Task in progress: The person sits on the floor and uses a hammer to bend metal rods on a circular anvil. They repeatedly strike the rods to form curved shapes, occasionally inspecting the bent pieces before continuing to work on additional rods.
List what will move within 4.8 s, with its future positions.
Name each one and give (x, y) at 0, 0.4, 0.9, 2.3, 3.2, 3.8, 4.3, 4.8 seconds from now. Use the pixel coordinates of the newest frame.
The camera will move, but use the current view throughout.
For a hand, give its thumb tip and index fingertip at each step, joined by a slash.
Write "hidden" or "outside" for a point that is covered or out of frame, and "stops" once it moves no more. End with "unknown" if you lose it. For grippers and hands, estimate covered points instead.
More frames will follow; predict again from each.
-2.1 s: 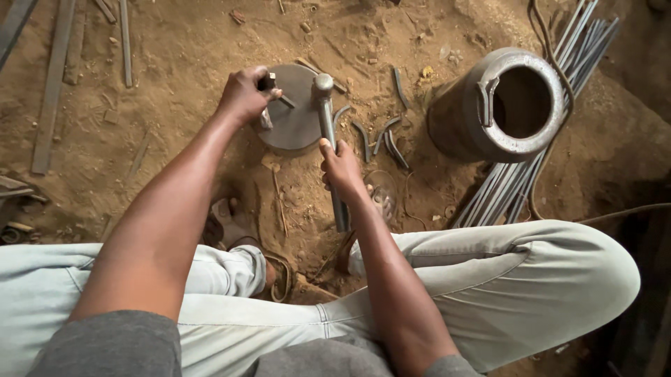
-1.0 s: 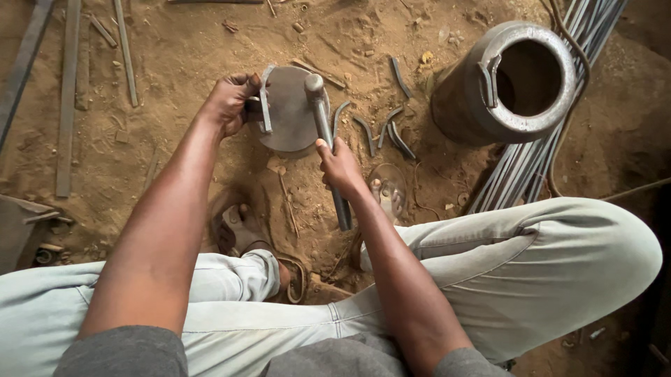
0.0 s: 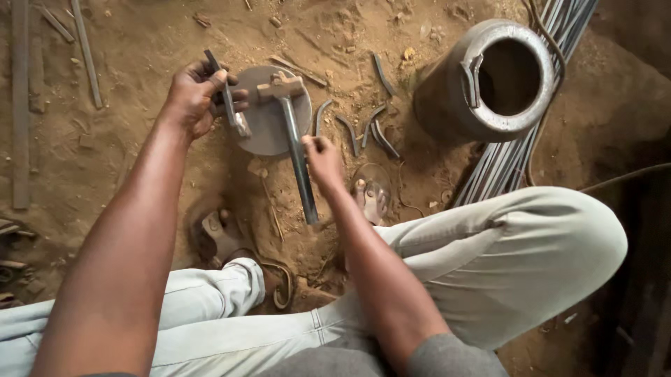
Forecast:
short curved metal rod: (224, 89) (248, 61) (224, 135) (209, 117) (206, 115) (209, 111) (223, 115) (299, 103)
short curved metal rod: (319, 115) (319, 115) (323, 125) (220, 116) (214, 111) (217, 106) (230, 111) (307, 102)
left hand: (220, 65)/(222, 64) (249, 49)/(245, 45) (218, 112)/(213, 107) (227, 113)/(214, 89) (210, 106)/(193, 84) (149, 110)/(203, 87) (212, 100)/(208, 88) (174, 91)/(167, 94)
right hand: (306, 139)/(308, 142) (315, 144)/(324, 143) (324, 124)/(323, 127) (263, 160)/(264, 152) (274, 160)/(269, 159) (281, 163)/(277, 163) (274, 162)/(272, 164) (318, 127)/(314, 138)

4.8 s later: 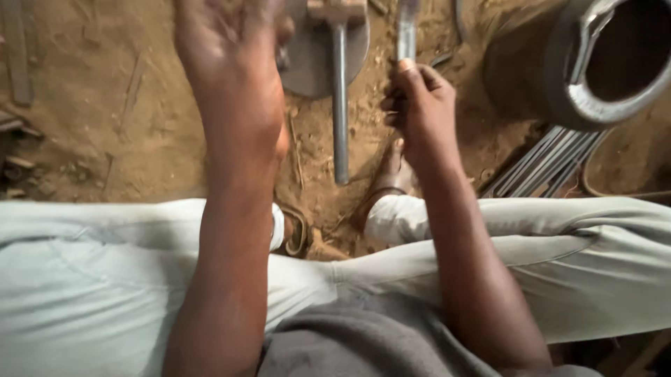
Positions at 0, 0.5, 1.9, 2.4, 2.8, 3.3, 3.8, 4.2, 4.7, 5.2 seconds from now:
short curved metal rod: (404, 31) (369, 105) (364, 82) (364, 82) (364, 82) (364, 82) hidden hidden hidden hidden
short curved metal rod: (411, 31) (372, 105) (372, 85) (372, 85) (372, 85) (372, 85) hidden hidden hidden hidden
pair of curved metal rods: (441, 96) (441, 96) (441, 96) (439, 74) (423, 53) (422, 54) (376, 79) (376, 79) (376, 79) hidden
short bent metal rod: (459, 21) (459, 21) (459, 21) (459, 21) (459, 21) (459, 21) (459, 21) (459, 21) outside (449, 8)
left hand: outside outside outside outside outside outside outside outside outside (255, 69)/(245, 59)
right hand: (403, 67)/(393, 81) (378, 134)/(382, 141) (388, 78)/(396, 77) (430, 85)/(440, 83) (419, 63)/(418, 51) (412, 66)/(412, 56) (425, 72)/(425, 72) (421, 70)/(430, 74) (453, 41)/(459, 37) (417, 41)/(412, 41)

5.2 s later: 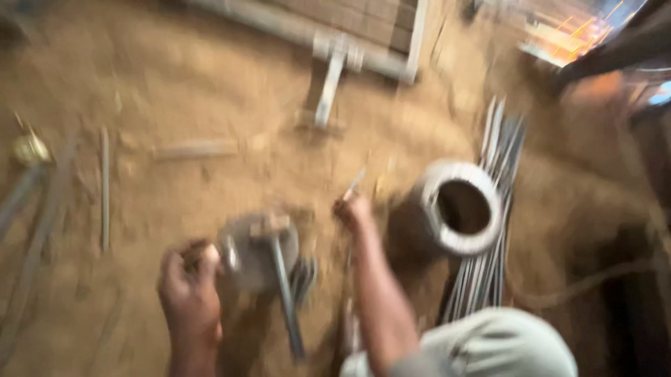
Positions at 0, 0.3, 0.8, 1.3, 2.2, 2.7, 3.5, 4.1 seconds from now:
metal-handled hammer: (283, 281) (283, 281) (283, 281) (289, 253) (283, 261) (278, 253) (310, 224) (329, 222)
short bent metal rod: (355, 183) (247, 229) (235, 225) (222, 221) (240, 220) (244, 222) (249, 213) (250, 216)
left hand: (214, 256)/(208, 250) (227, 251)/(214, 246) (210, 216)/(221, 220) (215, 201)/(216, 203) (232, 216)/(225, 215) (231, 220)/(228, 219) (235, 208)/(231, 208) (233, 207)/(232, 204)
right hand: (345, 200)/(342, 200) (254, 251)/(252, 246) (284, 223)/(287, 222) (288, 264)/(299, 264) (283, 255)/(288, 257) (278, 257)/(288, 242) (303, 239)/(300, 236) (328, 237)/(328, 220)

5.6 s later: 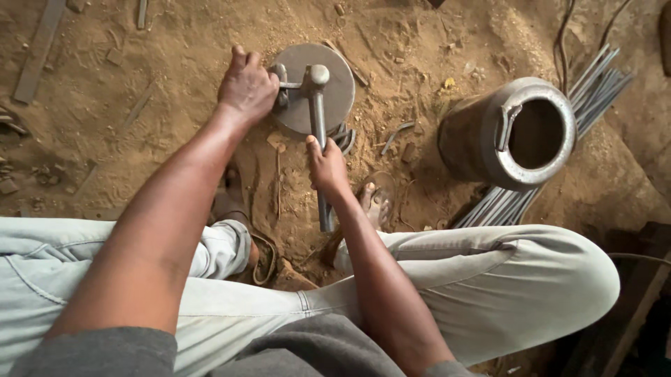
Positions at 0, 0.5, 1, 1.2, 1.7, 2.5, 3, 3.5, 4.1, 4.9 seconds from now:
metal-handled hammer: (319, 131) (406, 91) (452, 87) (324, 116) (379, 98) (359, 103) (350, 112) (340, 108) (334, 113) (350, 87)
short bent metal rod: (288, 85) (302, 84) (302, 91) (302, 89) (301, 84) (294, 82) (291, 86) (293, 82) (297, 88) (298, 85)
left hand: (268, 81)/(263, 81) (274, 78)/(267, 80) (278, 83)/(273, 81) (282, 81)/(278, 77) (275, 86)/(269, 83) (275, 80)/(278, 64) (266, 58)/(251, 74) (284, 81)/(263, 72) (272, 80)/(266, 83) (278, 84)/(272, 90)
right hand: (310, 135)/(313, 151) (360, 109)/(349, 113) (402, 121)/(393, 118) (336, 121)/(335, 127) (356, 110)/(345, 117) (348, 110)/(343, 125) (344, 118)/(339, 135) (335, 118)/(329, 134) (329, 120)/(326, 136) (343, 112)/(338, 126)

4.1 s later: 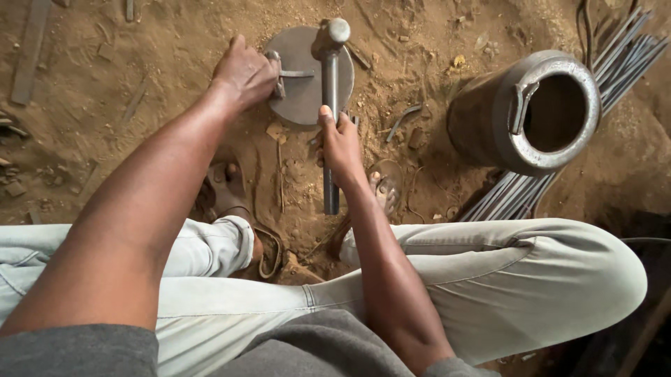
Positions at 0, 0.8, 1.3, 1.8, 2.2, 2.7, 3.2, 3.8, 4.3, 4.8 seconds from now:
metal-handled hammer: (330, 99) (344, 71) (345, 88) (316, 110) (350, 71) (365, 76) (344, 73) (375, 45) (405, 70) (379, 75)
short bent metal rod: (292, 73) (294, 70) (286, 65) (285, 68) (291, 81) (290, 70) (296, 65) (295, 54) (297, 76) (298, 69)
left hand: (266, 66)/(260, 69) (272, 70)/(267, 76) (269, 77)/(263, 72) (263, 66)/(258, 70) (264, 76)/(263, 70) (267, 71)/(271, 66) (271, 67)/(262, 62) (274, 77)/(266, 77) (265, 88)/(259, 87) (277, 82)/(269, 77)
right hand: (324, 107)/(322, 124) (337, 99)/(333, 114) (339, 105)/(331, 120) (309, 118)/(314, 133) (347, 97)/(338, 109) (362, 95)/(353, 113) (333, 94)/(327, 102) (358, 78)/(347, 89) (395, 97)/(381, 105) (375, 96)/(364, 113)

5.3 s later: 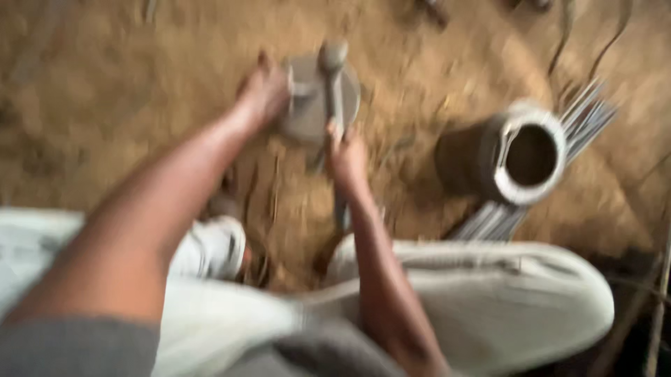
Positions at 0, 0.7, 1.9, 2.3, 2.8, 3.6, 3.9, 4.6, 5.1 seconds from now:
metal-handled hammer: (334, 115) (338, 122) (330, 117) (341, 120) (342, 122) (320, 116) (318, 117) (381, 102) (325, 124)
short bent metal rod: (300, 90) (298, 82) (294, 86) (295, 86) (300, 87) (295, 82) (290, 81) (305, 86) (294, 89)
left hand: (274, 80)/(272, 66) (287, 69)/(273, 71) (285, 74)/(275, 75) (278, 75)/(277, 90) (284, 70)/(274, 75) (284, 72)/(278, 78) (282, 71)/(277, 77) (287, 85)/(279, 89) (283, 74)/(276, 82)
right hand: (325, 115)/(334, 124) (335, 127)/(329, 142) (331, 126)/(323, 141) (338, 127)/(331, 142) (340, 128)/(330, 140) (318, 128)/(314, 143) (316, 126)/(309, 141) (374, 121)/(361, 134) (322, 128)/(317, 144)

